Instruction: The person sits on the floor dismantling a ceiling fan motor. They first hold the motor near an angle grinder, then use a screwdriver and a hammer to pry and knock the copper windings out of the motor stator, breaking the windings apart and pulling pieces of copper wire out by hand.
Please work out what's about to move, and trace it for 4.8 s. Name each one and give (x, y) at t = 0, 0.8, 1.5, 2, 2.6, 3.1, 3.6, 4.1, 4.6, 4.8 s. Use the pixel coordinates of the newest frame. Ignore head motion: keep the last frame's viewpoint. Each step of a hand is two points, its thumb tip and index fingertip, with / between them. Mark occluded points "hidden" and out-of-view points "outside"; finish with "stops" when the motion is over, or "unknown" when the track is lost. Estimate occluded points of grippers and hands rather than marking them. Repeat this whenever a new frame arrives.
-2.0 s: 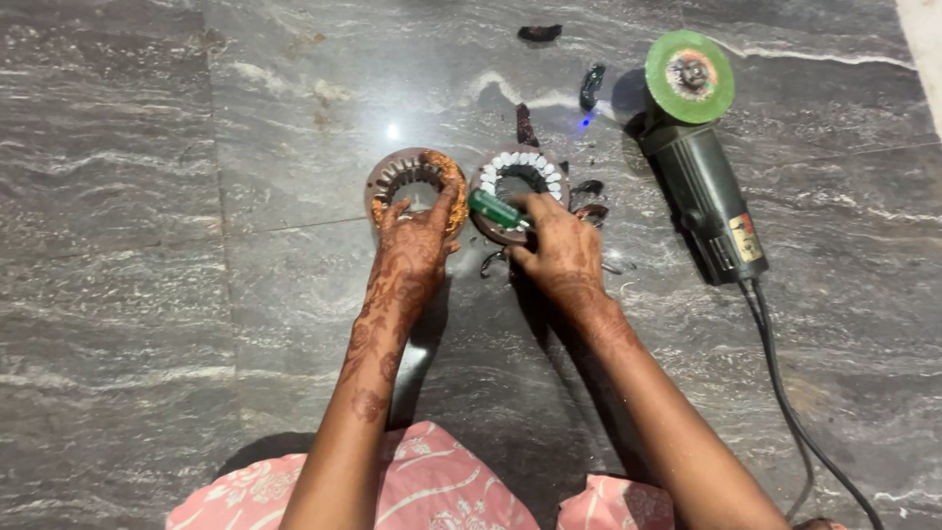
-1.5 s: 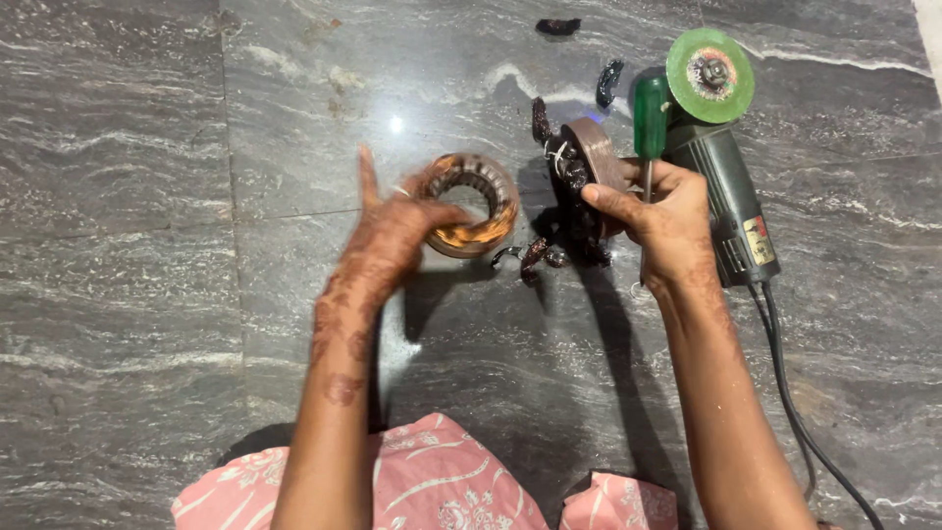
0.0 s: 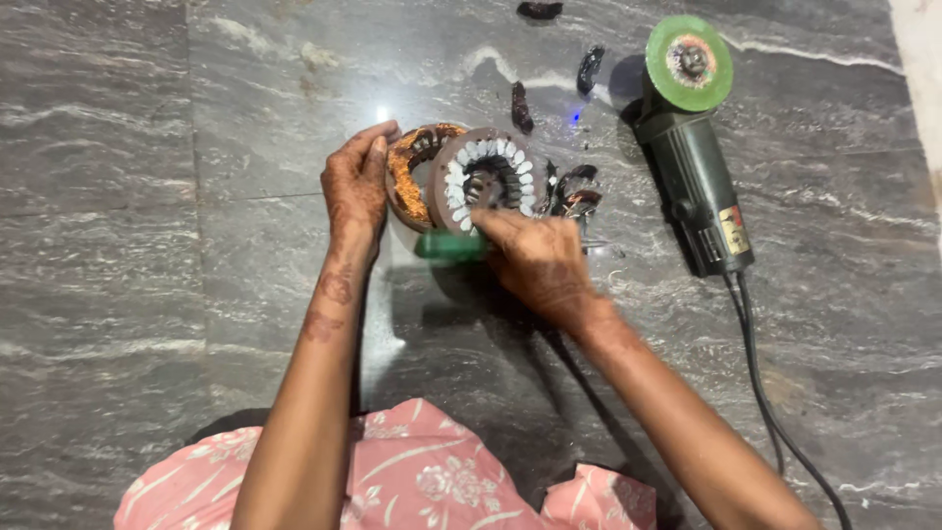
stator ring with white slots: (490, 184) (442, 185) (492, 160) (469, 168) (488, 178) (465, 159) stops
stator ring with orange copper windings: (422, 175) (432, 195) hidden hidden hidden hidden hidden hidden hidden hidden
green-handled screwdriver: (471, 247) (622, 161) (564, 155) (608, 120) (576, 90) (586, 54) (591, 89) (625, 78) (584, 107) (649, 75)
left hand: (389, 135)/(396, 121) (429, 127)/(444, 122) (457, 100)/(460, 95) (435, 108)/(450, 101) (474, 112)/(475, 106) (397, 121)/(421, 112) (403, 124)/(423, 110) (414, 113)/(433, 100) stops
right hand: (493, 238)/(478, 207) (604, 173)/(591, 155) (543, 176)/(539, 178) (597, 140)/(584, 146) (582, 101)/(547, 103) (593, 70)/(556, 72) (618, 92)/(552, 107) (670, 76)/(597, 129) (652, 94)/(577, 139) (682, 81)/(595, 125)

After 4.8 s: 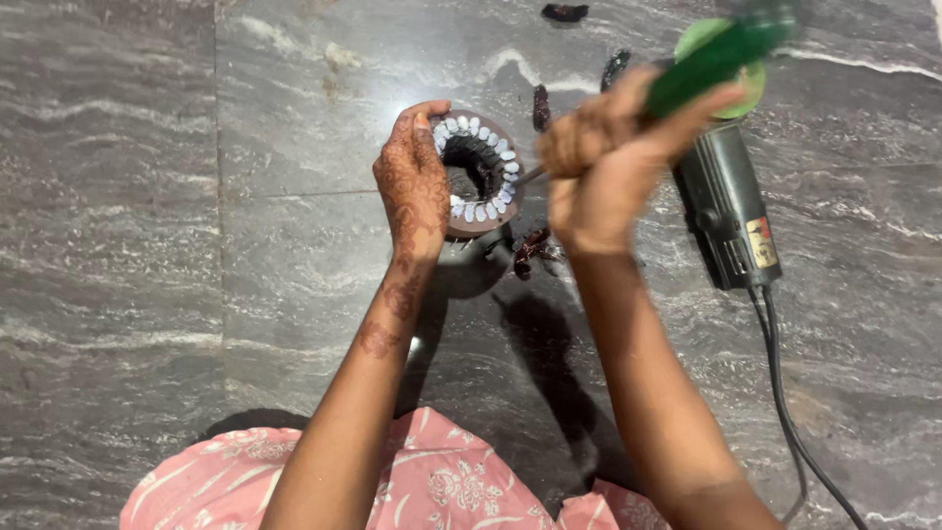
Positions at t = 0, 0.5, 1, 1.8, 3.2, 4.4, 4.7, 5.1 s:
stator ring with white slots: (469, 172) (470, 173) (469, 175) (468, 172) (458, 169) (467, 178) (468, 190) (482, 195)
green-handled screwdriver: (670, 91) (594, 122) (594, 125) (593, 120) (532, 110) (540, 125) (572, 146) (589, 164)
steel claw hammer: hidden hidden hidden (12, 188) (12, 188) (763, 413) (828, 379) outside
left hand: (420, 118)/(442, 110) (424, 111)/(447, 103) (440, 123)/(455, 104) (484, 196)/(507, 170) (497, 217)/(495, 204) (509, 233)/(505, 214) (514, 240)/(518, 222) (540, 252)/(539, 240)
right hand: (706, 100)/(610, 142) (641, 131)/(572, 170) (642, 132)/(570, 173) (645, 124)/(572, 172) (300, 400)/(249, 377) (684, 421)/(656, 409) (750, 358)/(741, 291) (872, 392)/outside

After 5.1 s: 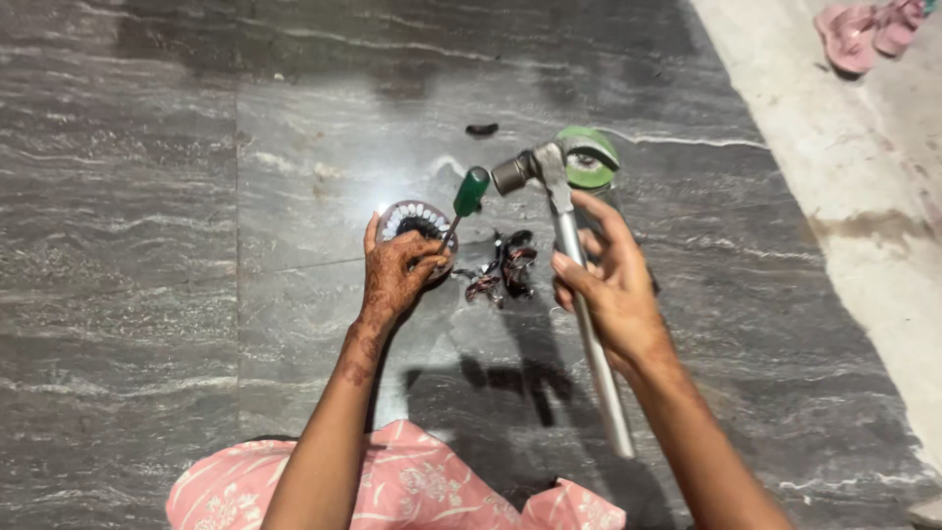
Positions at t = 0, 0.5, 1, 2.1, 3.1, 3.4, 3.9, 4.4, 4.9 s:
stator ring with white slots: (417, 236) (423, 244) (415, 237) (415, 237) (415, 237) (431, 257) (414, 227) (414, 216) (409, 208)
green-handled screwdriver: (465, 205) (455, 204) (444, 207) (472, 221) (466, 225) (445, 214) (392, 162) (406, 160) (364, 134)
steel claw hammer: (575, 280) (519, 214) (487, 200) (592, 247) (679, 212) (593, 277) (481, 249) (471, 251) (490, 264)
left hand: (445, 257)/(446, 252) (456, 262)/(455, 253) (443, 235)/(454, 223) (454, 249)/(473, 231) (461, 254)/(470, 243) (438, 232)/(452, 225) (408, 204)/(381, 186) (399, 200)/(383, 175) (375, 154)/(386, 158)
right hand: (550, 264)/(572, 199) (462, 200)/(459, 158) (441, 200)/(442, 143) (570, 267)/(571, 185) (654, 234)/(676, 153) (550, 253)/(593, 173) (432, 233)/(452, 237) (426, 224)/(444, 228) (475, 247)/(491, 213)

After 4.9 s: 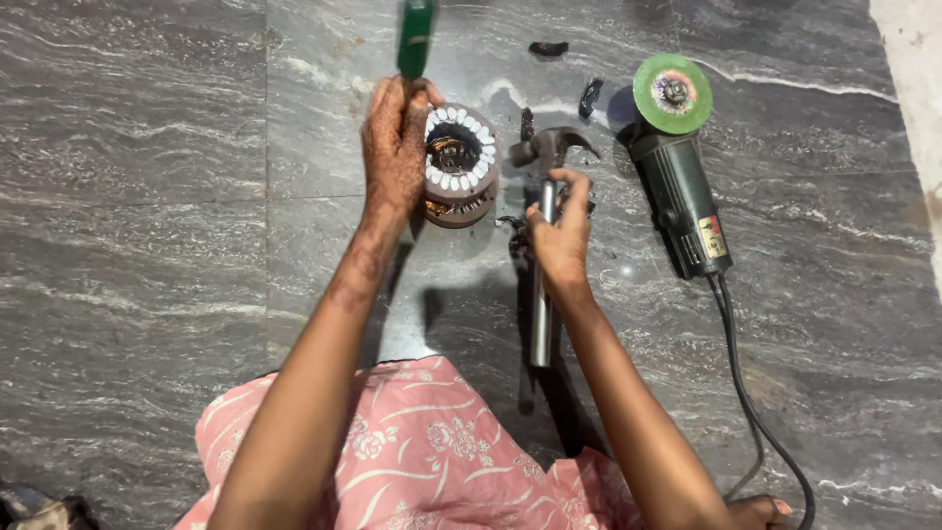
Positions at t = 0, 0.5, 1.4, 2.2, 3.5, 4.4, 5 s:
stator ring with white slots: (455, 152) (459, 175) stops
green-handled screwdriver: (412, 62) (466, 93) (486, 133) (488, 158) (515, 193) (507, 172) (512, 185)
steel claw hammer: (546, 236) (579, 266) (578, 275) (604, 262) (674, 263) (653, 236) (654, 234)
left hand: (424, 90)/(436, 95) (479, 129)/(490, 138) (499, 158)/(515, 147) (492, 184)/(497, 168) (512, 214)/(515, 202) (499, 197)/(507, 183) (508, 205)/(511, 192)
right hand: (529, 209)/(553, 170) (555, 245)/(590, 202) (554, 259)/(585, 217) (577, 233)/(619, 157) (635, 276)/(648, 217) (629, 253)/(643, 183) (638, 267)/(644, 200)

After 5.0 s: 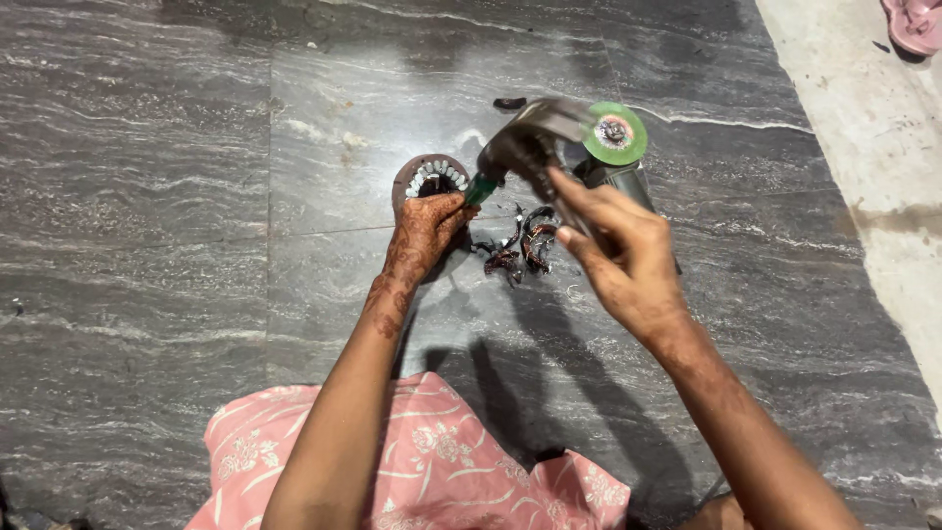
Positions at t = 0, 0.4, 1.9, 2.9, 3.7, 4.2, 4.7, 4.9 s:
green-handled screwdriver: (475, 194) (475, 195) (460, 180) (440, 157) (429, 154) (428, 158) (421, 162) (422, 153)
steel claw hammer: (574, 209) (613, 208) (581, 191) (569, 165) (508, 173) (541, 151) (514, 167) (520, 165)
left hand: (473, 210)/(475, 201) (470, 207)/(473, 201) (447, 199)/(455, 186) (433, 180)/(441, 167) (424, 173)/(431, 159) (418, 173)/(424, 156) (405, 176)/(413, 158) (409, 173)/(417, 154)
right hand: (566, 237)/(563, 184) (587, 232)/(600, 182) (549, 223)/(566, 180) (543, 190)/(559, 140) (499, 198)/(516, 150) (514, 176)/(520, 127) (497, 189)/(501, 150) (506, 188)/(501, 153)

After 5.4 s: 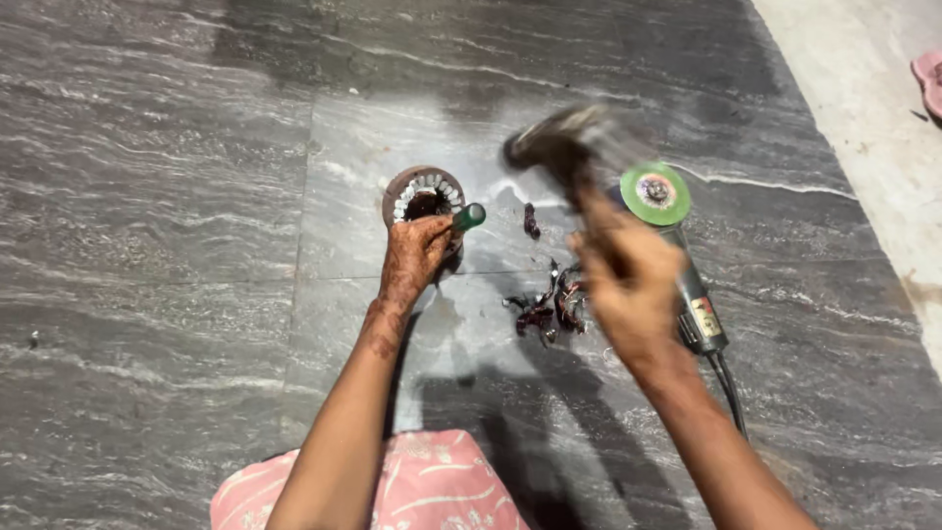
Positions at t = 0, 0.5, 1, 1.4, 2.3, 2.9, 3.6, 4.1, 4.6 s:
stator ring with white slots: (424, 205) (424, 205) (424, 205) (424, 205) (424, 205) (424, 205) (424, 205) (424, 205) (393, 178)
green-handled screwdriver: (464, 221) (459, 215) (457, 202) (455, 205) (437, 191) (432, 184) (419, 174) (409, 169) (435, 194)
steel claw hammer: (596, 221) (594, 251) (547, 245) (595, 222) (531, 229) (559, 213) (560, 222) (514, 281) (504, 270)
left hand: (449, 231)/(459, 214) (445, 225)/(454, 209) (439, 218)/(446, 202) (441, 215)/(447, 199) (420, 204)/(428, 187) (420, 194)/(426, 176) (410, 186)/(417, 166) (373, 171)/(358, 103) (404, 200)/(362, 147)
right hand: (574, 242)/(583, 193) (578, 255)/(593, 208) (538, 271)/(532, 233) (553, 257)/(555, 230) (513, 242)/(524, 194) (521, 221)/(555, 174) (525, 223)/(541, 180) (496, 255)/(516, 212) (508, 274)/(501, 241)

